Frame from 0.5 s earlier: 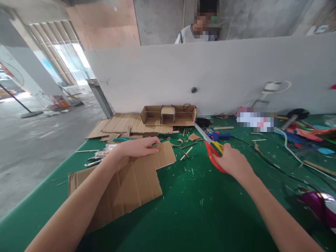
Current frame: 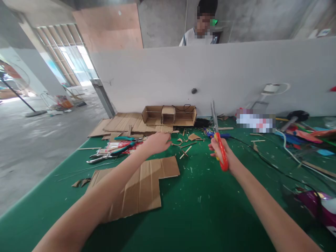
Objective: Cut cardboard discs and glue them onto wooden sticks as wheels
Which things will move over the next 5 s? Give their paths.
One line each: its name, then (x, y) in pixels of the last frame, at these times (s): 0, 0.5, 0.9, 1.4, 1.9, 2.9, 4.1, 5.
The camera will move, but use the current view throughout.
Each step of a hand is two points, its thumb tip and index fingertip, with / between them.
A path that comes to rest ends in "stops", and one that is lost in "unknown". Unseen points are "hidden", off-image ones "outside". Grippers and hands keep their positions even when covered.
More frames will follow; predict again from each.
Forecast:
red and yellow handled scissors: (218, 140) (213, 143) (206, 145) (199, 149) (197, 147) (214, 153) stops
small cardboard piece: (194, 137) (195, 131) (176, 121) (179, 123) (177, 125) (180, 154) (190, 169) (190, 169)
thin pointed wooden stick: (189, 145) (189, 145) (189, 145) hidden hidden (190, 144) (200, 154) (193, 163)
left hand: (172, 142)/(170, 141) (195, 135)/(194, 134) (177, 125)/(177, 126) (181, 127)/(180, 132) (180, 127)/(178, 133) (178, 155)/(177, 151) (191, 174)/(187, 162) (181, 172)/(182, 165)
right hand: (210, 139)/(212, 142) (205, 146)/(210, 147) (200, 151)/(204, 153) (193, 155)/(193, 157) (193, 152)/(193, 155) (200, 144)/(199, 141) (207, 128)/(210, 142) (190, 148)/(196, 159)

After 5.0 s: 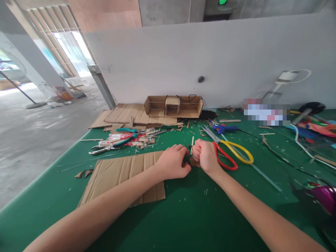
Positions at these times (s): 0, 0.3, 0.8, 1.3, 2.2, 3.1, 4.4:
small cardboard piece: (194, 162) (200, 163) (186, 140) (186, 143) (188, 142) (194, 143) (155, 126)
thin pointed wooden stick: (202, 156) (199, 158) (193, 146) (188, 146) (191, 147) hidden (204, 141)
left hand: (186, 165)/(187, 158) (194, 167)/(189, 162) (183, 147)/(185, 139) (183, 148)/(184, 144) (184, 151)/(188, 144) (192, 152)/(178, 122) (161, 136)/(164, 132)
right hand: (197, 140)/(203, 152) (199, 140)/(204, 153) (200, 153)/(199, 153) (193, 151)/(193, 159) (192, 150)/(193, 159) (195, 149)/(194, 157) (210, 148)/(205, 152)

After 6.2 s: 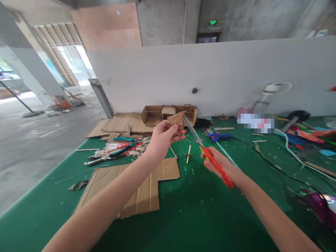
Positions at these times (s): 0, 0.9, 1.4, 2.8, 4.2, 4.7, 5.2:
small cardboard piece: (177, 120) (181, 126) (184, 128) (184, 131) stops
left hand: (179, 125)/(175, 127) (185, 131)/(180, 134) (187, 132)/(181, 136) (186, 133)/(185, 137) (183, 130)/(180, 134) (184, 133)/(176, 130) (185, 133)/(176, 131)
right hand: (201, 162)/(202, 156) (199, 164)/(197, 162) (197, 159)/(205, 167) (198, 164)/(196, 162) (200, 164)/(203, 164) (198, 164)/(199, 164) (198, 161)/(209, 168)

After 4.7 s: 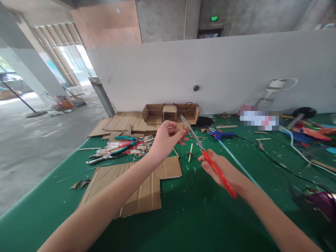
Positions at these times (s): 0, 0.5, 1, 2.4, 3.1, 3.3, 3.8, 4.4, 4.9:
left hand: (185, 131)/(177, 127) (187, 131)/(177, 129) (182, 130)/(180, 123) (182, 130)/(180, 131) (186, 131)/(185, 133) (186, 131)/(185, 133) (184, 130)/(183, 132) stops
right hand: (200, 162)/(202, 162) (200, 159)/(211, 166) (202, 161)/(201, 161) (203, 157)/(206, 164) (201, 162)/(201, 162) (199, 160)/(205, 164) (201, 157)/(208, 167) (201, 164)/(200, 162) (199, 161)/(207, 168)

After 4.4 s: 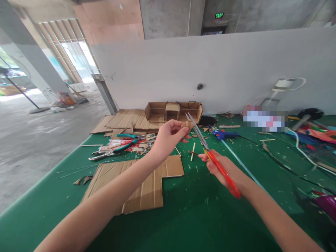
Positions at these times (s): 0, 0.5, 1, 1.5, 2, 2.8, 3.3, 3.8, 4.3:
red and yellow handled scissors: (211, 154) (210, 155) (210, 154) (210, 154) (210, 155) (215, 148) (218, 158) stops
small cardboard piece: (187, 126) (188, 127) (185, 126) (187, 127) (189, 129) (181, 129) (192, 134) (190, 135) hidden
left hand: (189, 128)/(186, 128) (191, 130)/(187, 129) (186, 127)/(184, 123) (189, 129)/(183, 128) (191, 130)/(185, 131) (181, 127)/(181, 127) (191, 134)/(191, 133) (190, 134)/(191, 133) (186, 151)/(189, 150)
right hand: (205, 163)/(203, 161) (202, 161)/(210, 168) (204, 161)/(204, 163) (204, 163)/(203, 163) (202, 159)/(212, 169) (207, 152)/(216, 159) (216, 161)/(226, 166) (235, 134)/(240, 134) (248, 126)/(258, 125)

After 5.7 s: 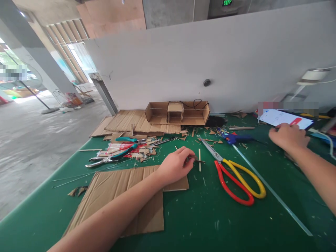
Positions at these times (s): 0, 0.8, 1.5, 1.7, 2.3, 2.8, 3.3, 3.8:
red and yellow handled scissors: (230, 170) (225, 168) (229, 162) (231, 160) (213, 172) (215, 174) (213, 173) (212, 174)
small cardboard piece: (189, 160) (182, 145) (183, 138) (189, 139) (191, 137) (193, 138) stops
left hand: (192, 160)/(194, 159) (185, 148)/(182, 144) (185, 142)/(181, 138) (193, 142)/(189, 140) (196, 140)/(192, 140) (197, 142)/(193, 143) (198, 143)/(195, 145) (198, 144)/(193, 146)
right hand: (273, 123)/(279, 128) (238, 176)/(239, 178) unknown

